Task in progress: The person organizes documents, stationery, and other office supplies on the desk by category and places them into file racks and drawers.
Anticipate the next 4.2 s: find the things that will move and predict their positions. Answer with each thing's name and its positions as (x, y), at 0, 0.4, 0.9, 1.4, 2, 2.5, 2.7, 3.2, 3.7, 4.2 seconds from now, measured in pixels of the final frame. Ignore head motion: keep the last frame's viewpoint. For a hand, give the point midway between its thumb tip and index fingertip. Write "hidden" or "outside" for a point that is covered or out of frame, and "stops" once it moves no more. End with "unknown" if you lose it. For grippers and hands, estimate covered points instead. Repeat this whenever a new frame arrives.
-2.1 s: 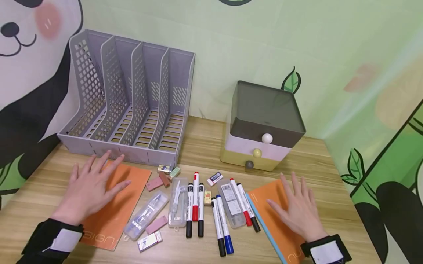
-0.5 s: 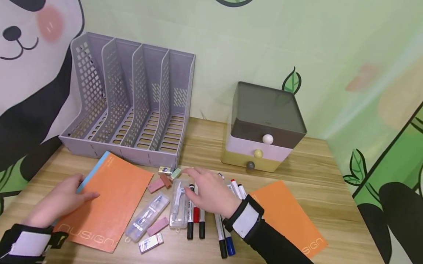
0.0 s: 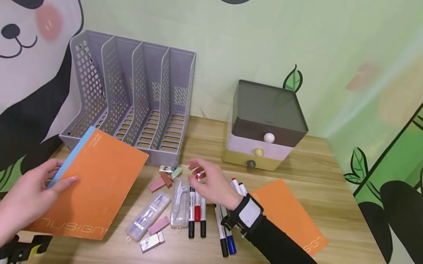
orange notebook with blue spine: (91, 185) (141, 154) (176, 152) (175, 153) (145, 97) (171, 92) (175, 92) (173, 101) stops
left hand: (86, 169) (123, 150) (163, 149) (173, 152) (149, 118) (170, 112) (177, 111) (176, 115) (171, 123) (175, 128)
right hand: (187, 167) (182, 157) (198, 149) (197, 146) (210, 147) (212, 150) (211, 151) (209, 153) (214, 154) (229, 159)

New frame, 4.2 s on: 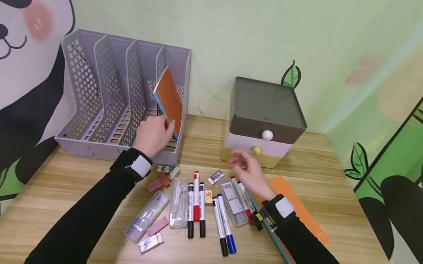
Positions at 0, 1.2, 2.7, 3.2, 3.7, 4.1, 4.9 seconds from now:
orange notebook with blue spine: (297, 213) (285, 220) (269, 177) (247, 176) (207, 165) (160, 123) (168, 90)
left hand: (172, 127) (259, 225) (250, 176) (238, 169) (201, 160) (159, 122) (166, 106)
right hand: (228, 158) (282, 186) (279, 154) (256, 151) (244, 153) (237, 154) (237, 157)

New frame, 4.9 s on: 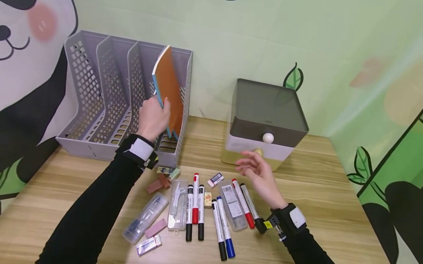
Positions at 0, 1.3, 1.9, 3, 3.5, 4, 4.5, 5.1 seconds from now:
orange notebook with blue spine: (169, 91) (178, 101) (171, 101) stops
small three-drawer organizer: (265, 123) (265, 123) (265, 123) (265, 123) (265, 123) (264, 123) (255, 122) (255, 119)
dark gray drawer with white knob: (268, 133) (268, 133) (268, 133) (268, 133) (268, 133) (267, 133) (257, 132) (257, 132)
left hand: (167, 108) (177, 121) (170, 125) (181, 133) (217, 129) (237, 124) (227, 122) (233, 116)
right hand: (238, 159) (234, 161) (235, 162) (236, 167) (266, 159) (276, 153) (270, 153) (246, 137)

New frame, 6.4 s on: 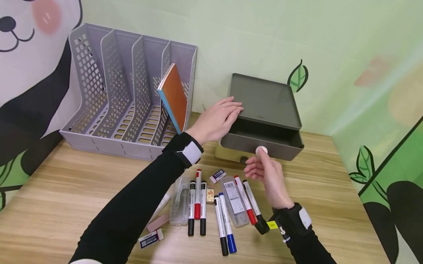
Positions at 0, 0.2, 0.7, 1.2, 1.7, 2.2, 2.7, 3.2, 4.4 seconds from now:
left hand: (236, 112) (235, 114) (230, 118) (229, 122) (227, 124) (199, 163) (187, 188) (183, 191) (182, 186)
right hand: (247, 155) (254, 161) (262, 145) (261, 153) (262, 161) (230, 183) (212, 184) stops

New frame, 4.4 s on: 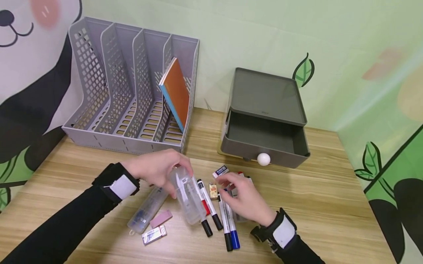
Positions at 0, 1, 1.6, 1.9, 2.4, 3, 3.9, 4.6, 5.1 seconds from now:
clear plastic compass case: (188, 195) (219, 181) (252, 151) (262, 138) (259, 136) (248, 131) (237, 130) stops
left hand: (184, 183) (205, 149) (225, 138) (227, 142) (229, 145) (228, 145) (220, 142) (174, 169) (163, 190)
right hand: (214, 181) (220, 180) (251, 155) (261, 136) (261, 129) (248, 127) (242, 132) (212, 178) (204, 183)

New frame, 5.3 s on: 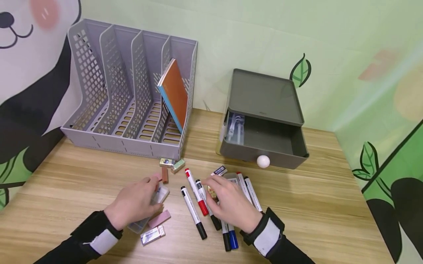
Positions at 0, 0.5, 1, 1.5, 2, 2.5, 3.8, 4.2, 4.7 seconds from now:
clear plastic case with blue compass: (149, 208) (153, 204) (161, 196) (196, 170) (206, 173) (208, 177) (267, 131) (265, 133) (262, 133)
left hand: (163, 191) (161, 194) (170, 178) (190, 155) (195, 154) (195, 153) (230, 143) stops
right hand: (202, 184) (204, 184) (209, 182) (202, 178) (204, 174) (207, 174) (261, 130) stops

